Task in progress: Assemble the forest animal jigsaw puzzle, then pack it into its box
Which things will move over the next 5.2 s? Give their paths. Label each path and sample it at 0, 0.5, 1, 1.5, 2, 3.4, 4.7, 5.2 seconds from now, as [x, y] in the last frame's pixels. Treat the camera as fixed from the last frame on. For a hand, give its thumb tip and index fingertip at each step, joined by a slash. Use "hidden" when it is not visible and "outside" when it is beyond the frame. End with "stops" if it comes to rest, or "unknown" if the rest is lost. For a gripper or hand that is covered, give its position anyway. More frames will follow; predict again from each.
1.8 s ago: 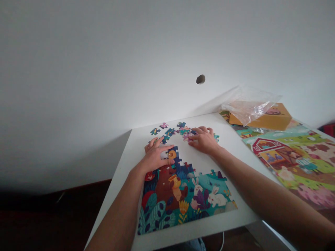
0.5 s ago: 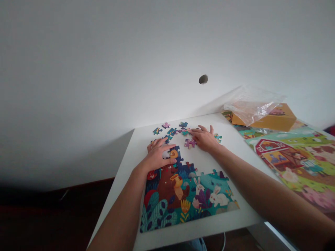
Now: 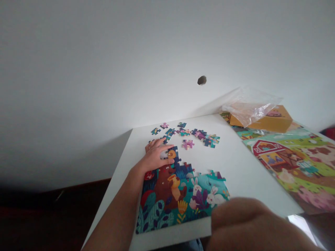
pink puzzle piece: [187, 144] [187, 144] [187, 144] [187, 144] [187, 144] [187, 144] [187, 144] [186, 152]
purple and navy puzzle piece: [202, 135] [202, 135] [201, 134] [183, 161] [188, 158] [207, 166] hidden [202, 134]

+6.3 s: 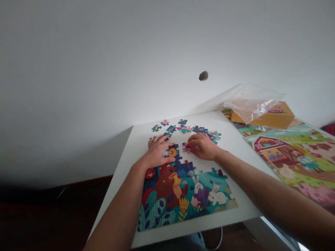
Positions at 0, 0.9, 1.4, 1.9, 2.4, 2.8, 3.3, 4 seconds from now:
pink puzzle piece: [187, 147] [192, 144] [195, 143] stops
pink and teal puzzle piece: [184, 128] [184, 128] [188, 134] [184, 147] [199, 166] [200, 167] [192, 155] [191, 148]
left hand: [175, 160]/[174, 145] [174, 156]/[174, 144] [175, 154]/[175, 142] [182, 146]/[181, 146] [181, 159]/[184, 154] [181, 159]/[184, 153] [178, 157]/[184, 151] [175, 150]/[180, 146]
right hand: [189, 150]/[186, 148] [190, 141]/[187, 136] [192, 135]/[188, 134] [186, 146]/[182, 136] [197, 162]/[190, 162] [197, 163]/[192, 162] [191, 152]/[187, 148] [192, 144]/[186, 144]

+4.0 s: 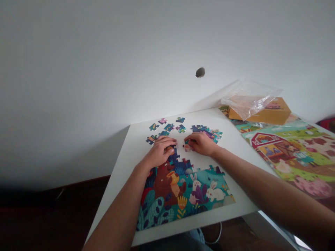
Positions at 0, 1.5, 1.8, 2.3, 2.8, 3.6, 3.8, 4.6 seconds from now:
navy puzzle piece with orange and yellow pattern: [152, 139] [161, 144] [176, 147] [182, 151] [183, 153] stops
left hand: [173, 149]/[178, 145] [161, 141]/[160, 136] [175, 145]/[175, 138] [179, 150]/[181, 145] [179, 155]/[182, 145] [178, 153]/[182, 147] [179, 157]/[182, 148] [181, 159]/[188, 153]
right hand: [190, 142]/[184, 142] [196, 134]/[195, 134] [191, 134]/[190, 132] [183, 153]/[182, 149] [184, 153]/[184, 144] [183, 157]/[185, 149] [182, 157]/[184, 150] [192, 140]/[192, 134]

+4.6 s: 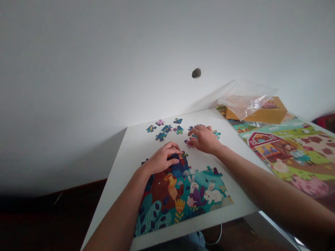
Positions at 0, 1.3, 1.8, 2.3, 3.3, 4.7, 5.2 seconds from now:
purple and navy puzzle piece: hidden [202, 130] [199, 127] [193, 131] [200, 133] [218, 132] [218, 132]
teal puzzle piece with yellow streak: [151, 128] [151, 128] [148, 135] [150, 143] [173, 149] [188, 151] [191, 141]
left hand: [179, 161]/[185, 155] [148, 138]/[146, 129] [151, 136]/[150, 134] [151, 141]/[151, 137] [173, 147]/[175, 145] [176, 153]/[181, 152] [177, 154]/[181, 152]
right hand: [189, 141]/[190, 135] [205, 131]/[209, 129] [201, 127]/[203, 127] [195, 131]/[196, 130] [193, 135]/[192, 133] [188, 148]/[189, 148] [192, 138]/[191, 138]

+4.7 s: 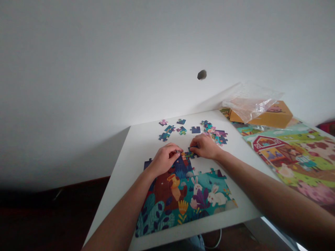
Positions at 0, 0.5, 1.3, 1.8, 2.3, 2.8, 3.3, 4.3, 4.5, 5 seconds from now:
teal puzzle piece with yellow streak: [192, 152] [194, 142] [198, 142] [198, 142] hidden hidden hidden hidden hidden hidden
dark teal puzzle piece: [164, 137] [164, 137] [164, 137] [164, 137] [163, 138] [165, 140] [167, 141] [183, 147] [186, 144] [188, 153]
left hand: [179, 153]/[184, 152] [180, 154]/[184, 153] [180, 154]/[184, 154] [169, 145]/[172, 143] [161, 144]/[160, 141] [161, 142]/[160, 138] [163, 141]/[162, 138] [182, 156]/[180, 139] [177, 163]/[177, 147] [174, 160]/[176, 151]
right hand: [191, 148]/[192, 148] [195, 139]/[194, 139] [199, 133]/[196, 124] [201, 131]/[197, 126] [192, 140]/[192, 130] [189, 140]/[189, 132] [187, 140]/[186, 135] [184, 144]/[181, 137] [188, 141]/[185, 139] [190, 148]/[190, 149]

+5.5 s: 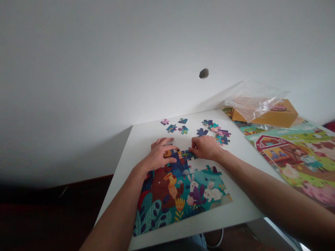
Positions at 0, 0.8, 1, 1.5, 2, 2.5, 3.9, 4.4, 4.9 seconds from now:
dark teal puzzle piece: [191, 154] [192, 153] [192, 153] [192, 153] [192, 155] [185, 147] [196, 167] [194, 148] [194, 146]
right hand: [191, 149]/[194, 148] [189, 160]/[188, 147] [189, 160]/[188, 148] [190, 161]/[187, 152] [191, 163]/[189, 153] [183, 153]/[181, 143] [204, 173]/[192, 165] [199, 153]/[195, 146] [220, 133]/[224, 128]

